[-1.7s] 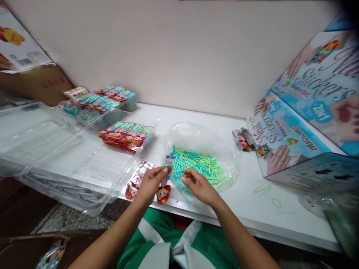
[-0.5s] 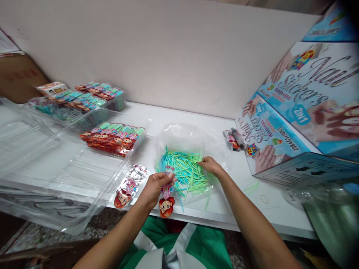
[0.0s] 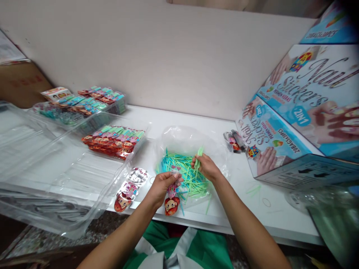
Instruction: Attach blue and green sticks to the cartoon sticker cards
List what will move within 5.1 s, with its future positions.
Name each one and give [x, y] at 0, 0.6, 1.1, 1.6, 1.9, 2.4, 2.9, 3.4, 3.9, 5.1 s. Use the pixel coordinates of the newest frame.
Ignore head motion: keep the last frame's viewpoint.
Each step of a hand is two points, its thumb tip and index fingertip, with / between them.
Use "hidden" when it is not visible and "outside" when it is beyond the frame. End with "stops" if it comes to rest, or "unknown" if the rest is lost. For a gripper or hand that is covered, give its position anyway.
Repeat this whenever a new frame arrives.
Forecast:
red-haired cartoon sticker card: [172, 197] [181, 190] [175, 181] [173, 181] [174, 167] [172, 172] [172, 173] [173, 174] [181, 179] [175, 204]
small bunch of green sticks: [198, 159] [197, 159] [195, 161] [191, 162] [188, 163] [186, 166] [186, 168] [185, 171] [183, 173] [184, 178]
left hand: [180, 175]/[182, 177] [186, 172]/[190, 173] [177, 164]/[181, 165] [180, 166]/[180, 166] [181, 166]/[181, 167] [180, 170]/[180, 174] [182, 173]/[181, 174] [179, 174]/[178, 177] [183, 182]/[185, 181] [185, 177]/[187, 183]
right hand: [196, 155]/[195, 158] [195, 158]/[191, 161] [197, 163]/[195, 165] [193, 167]/[193, 171] [190, 168]/[193, 172] [190, 171]/[193, 174] [190, 173]/[194, 176] [190, 176]/[193, 177] [193, 180]/[183, 170] [190, 168]/[190, 172]

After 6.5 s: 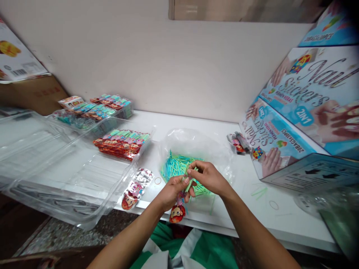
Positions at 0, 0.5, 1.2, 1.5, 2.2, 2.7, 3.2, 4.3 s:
red-haired cartoon sticker card: [179, 204] [179, 206] [178, 185] [178, 180] [128, 143] [130, 144] hidden hidden
red-haired cartoon sticker card: [136, 190] [136, 190] [136, 190] [136, 190] [136, 190] [136, 190] [140, 180] [142, 179]
small bunch of green sticks: [190, 185] [190, 185] [183, 170] [180, 175] [131, 128] [134, 136] hidden hidden
left hand: [190, 179]/[195, 186] [189, 179]/[194, 189] [184, 174]/[187, 175] [186, 181]/[184, 166] [137, 137]/[133, 128] [132, 140]/[133, 140] [146, 181]/[144, 178] [158, 174]/[152, 166]
right hand: [189, 171]/[189, 174] [193, 174]/[188, 167] [191, 172]/[190, 156] [191, 171]/[190, 151] [202, 157]/[204, 145] [203, 161]/[201, 153] [209, 169]/[206, 164] [206, 192]/[205, 187]

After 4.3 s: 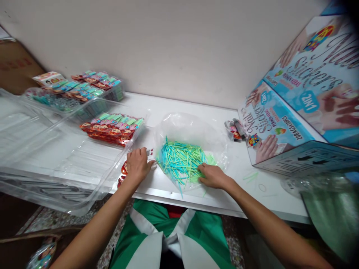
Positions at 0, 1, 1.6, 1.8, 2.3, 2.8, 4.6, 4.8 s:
red-haired cartoon sticker card: [135, 166] [153, 172] [153, 172] [153, 172] [153, 172] [163, 171] [182, 151] [187, 156]
left hand: [153, 160]/[146, 152] [173, 195]/[179, 188] [170, 174]/[176, 171] [172, 183]/[174, 184] [173, 191]/[174, 190] [172, 170]/[174, 165] [181, 141]/[180, 141] [182, 146]/[182, 147]
right hand: [201, 177]/[200, 173] [212, 187]/[211, 187] [214, 164]/[214, 165] [211, 179]/[213, 182] [198, 159]/[197, 154] [199, 152]/[200, 153] [194, 151]/[191, 151] [195, 147]/[193, 149]

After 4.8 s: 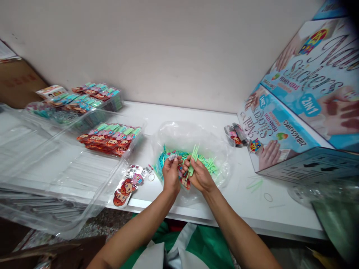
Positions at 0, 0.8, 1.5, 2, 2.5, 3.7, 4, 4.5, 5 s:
red-haired cartoon sticker card: [180, 172] [176, 159] [169, 186] [165, 190] [169, 180] [161, 212] [164, 215] [163, 218] [162, 220]
small bunch of green sticks: [193, 160] [181, 168] [189, 158] [185, 163] [183, 171] [179, 177] [179, 184] [180, 185] [181, 186]
left hand: [179, 157]/[179, 157] [180, 150]/[181, 152] [183, 165]/[180, 166] [182, 171]/[181, 171] [178, 174]/[181, 172] [181, 175]/[183, 180] [181, 175]/[183, 181] [183, 176]/[183, 185] [182, 177]/[184, 185]
right hand: [192, 159]/[189, 160] [180, 174]/[182, 176] [186, 160]/[188, 164] [185, 167]/[190, 172] [186, 177]/[190, 178] [182, 170]/[183, 174] [186, 171]/[188, 176] [184, 170]/[185, 174] [182, 170]/[183, 173]

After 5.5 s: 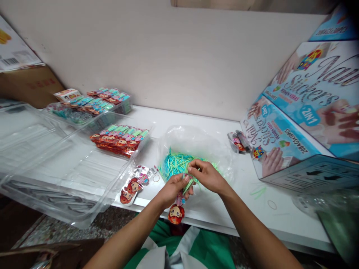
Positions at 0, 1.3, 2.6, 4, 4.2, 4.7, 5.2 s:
red-haired cartoon sticker card: [178, 205] [180, 193] [122, 133] hidden hidden hidden hidden
red-haired cartoon sticker card: [139, 182] [139, 182] [139, 182] [173, 212] [175, 202] [177, 207] [175, 208]
small bunch of green sticks: [188, 185] [187, 180] [128, 125] hidden hidden hidden hidden
left hand: [190, 177]/[193, 184] [187, 175]/[190, 180] [127, 130]/[118, 118] [180, 188]/[181, 184] [182, 182]/[183, 185] [184, 181]/[186, 185] [183, 184]/[185, 190]
right hand: [189, 169]/[189, 172] [197, 172]/[197, 176] [198, 167]/[197, 170] [181, 187]/[184, 193] [193, 182]/[194, 188] [224, 179]/[225, 182] [216, 171]/[220, 176]

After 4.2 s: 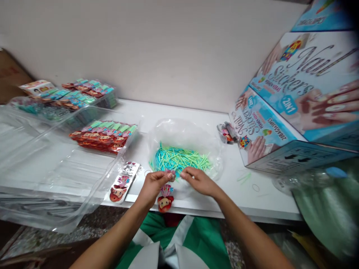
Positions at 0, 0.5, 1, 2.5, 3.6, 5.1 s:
red-haired cartoon sticker card: [166, 195] [169, 200] [166, 201] [175, 175] [170, 176] [178, 169]
small bunch of green sticks: hidden hidden [208, 164] [185, 155] [184, 156] [180, 164]
left hand: [173, 175]/[174, 178] [174, 175]/[177, 178] [174, 177]/[176, 182] [175, 151]/[176, 154] [180, 160]/[175, 161] [181, 171]/[180, 173]
right hand: [184, 175]/[185, 180] [214, 169]/[215, 172] [206, 162]/[211, 167] [190, 157]/[189, 160] [185, 160]/[189, 163] [185, 173]/[175, 156]

